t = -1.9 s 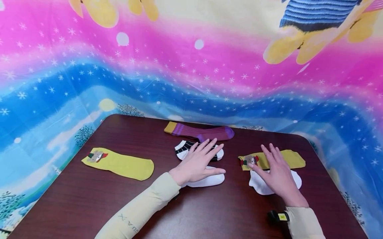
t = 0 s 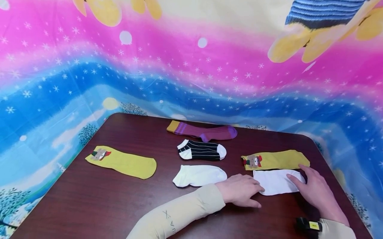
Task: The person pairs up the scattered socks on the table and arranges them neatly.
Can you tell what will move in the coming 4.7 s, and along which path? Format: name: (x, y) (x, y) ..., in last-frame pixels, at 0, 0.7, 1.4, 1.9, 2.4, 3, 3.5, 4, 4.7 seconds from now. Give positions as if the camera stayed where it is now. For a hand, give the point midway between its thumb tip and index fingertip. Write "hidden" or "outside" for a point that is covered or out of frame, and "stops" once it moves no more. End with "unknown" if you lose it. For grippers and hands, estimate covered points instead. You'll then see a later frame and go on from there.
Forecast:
white ankle sock: (278, 182) (272, 187) (272, 188) (271, 187) (269, 182) (268, 174) (261, 168) (252, 164) (242, 162)
left hand: (265, 200) (255, 187) (253, 186) (252, 189) (248, 185) (245, 177) (237, 170) (228, 166) (217, 161)
right hand: (298, 169) (292, 181) (292, 185) (291, 186) (291, 180) (290, 172) (285, 167) (278, 162) (271, 159)

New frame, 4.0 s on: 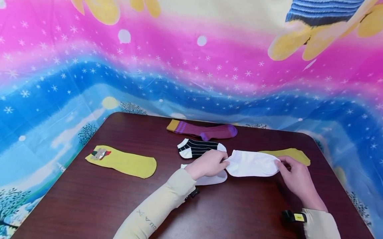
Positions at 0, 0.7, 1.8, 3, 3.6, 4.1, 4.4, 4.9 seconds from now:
white ankle sock: (253, 164) (242, 161) (223, 159) (204, 171) (201, 175) (203, 172) stops
left hand: (228, 165) (217, 160) (200, 158) (179, 174) (179, 177) (182, 172) (182, 171) (186, 160)
right hand: (278, 161) (271, 158) (249, 156) (228, 163) (225, 171) (228, 171) (228, 171) (229, 167)

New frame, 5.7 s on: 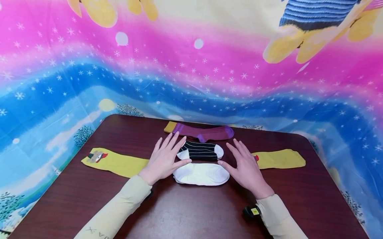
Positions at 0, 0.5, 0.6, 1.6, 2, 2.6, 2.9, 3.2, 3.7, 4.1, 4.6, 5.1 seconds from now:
right hand: (225, 154) (223, 152) (223, 152) (210, 148) (202, 147) (189, 145) (182, 145) (175, 145) (162, 144) (155, 152) (148, 163) (148, 167)

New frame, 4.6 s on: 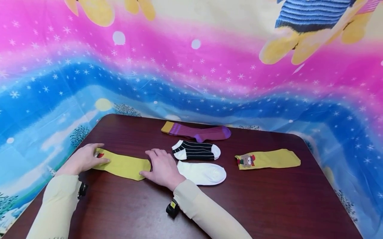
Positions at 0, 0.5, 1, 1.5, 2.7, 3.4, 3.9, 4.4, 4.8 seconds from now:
yellow sock with bear design: (118, 165) (118, 165) (117, 165) (117, 165) (117, 164) (127, 153) (134, 151) (145, 148) (155, 145)
left hand: (107, 152) (103, 153) (100, 155) (99, 160) (100, 160) (104, 145) (112, 140) (123, 137) (132, 134)
right hand: (145, 163) (145, 167) (145, 169) (145, 171) (145, 173) (155, 155) (164, 150) (177, 145) (186, 141)

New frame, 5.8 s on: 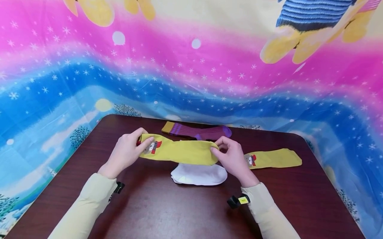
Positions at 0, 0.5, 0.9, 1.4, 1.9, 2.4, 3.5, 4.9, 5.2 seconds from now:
yellow sock with bear design: (178, 151) (186, 155) (191, 156) (193, 164) (196, 176) (196, 187) (195, 202) stops
left hand: (152, 141) (159, 147) (163, 149) (165, 158) (166, 174) (165, 185) (163, 196) (172, 176) (178, 161)
right hand: (214, 148) (224, 152) (229, 155) (232, 160) (236, 171) (236, 184) (233, 200) (237, 190) (238, 179)

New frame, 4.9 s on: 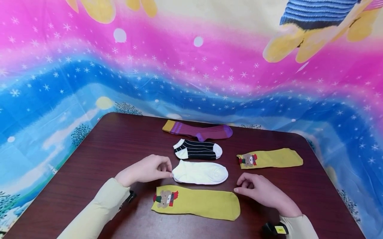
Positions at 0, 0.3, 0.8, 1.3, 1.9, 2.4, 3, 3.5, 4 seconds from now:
left hand: (173, 175) (179, 160) (183, 141) (185, 137) (191, 138) (201, 139) (218, 141) (232, 145) (245, 144)
right hand: (238, 189) (239, 178) (237, 162) (236, 151) (237, 147) (243, 146) (257, 145) (271, 143) (284, 141)

